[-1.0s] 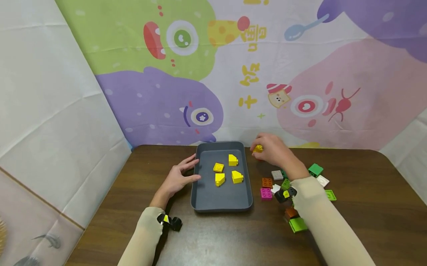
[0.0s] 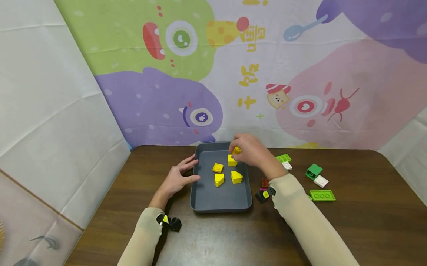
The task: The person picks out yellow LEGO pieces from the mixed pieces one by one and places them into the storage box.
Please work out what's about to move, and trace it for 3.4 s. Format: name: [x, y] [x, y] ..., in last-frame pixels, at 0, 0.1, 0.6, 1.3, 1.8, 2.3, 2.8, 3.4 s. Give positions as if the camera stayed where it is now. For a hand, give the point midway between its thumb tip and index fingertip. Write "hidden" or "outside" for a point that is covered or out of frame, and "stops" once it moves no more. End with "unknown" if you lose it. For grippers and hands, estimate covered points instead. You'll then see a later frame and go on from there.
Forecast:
small yellow LEGO brick: [237, 151] [236, 151] [231, 157] [231, 165] [230, 170] [228, 173] [229, 175] hidden
right hand: [229, 155] [228, 156] [226, 161] [225, 168] [224, 172] [224, 176] [225, 178] unknown

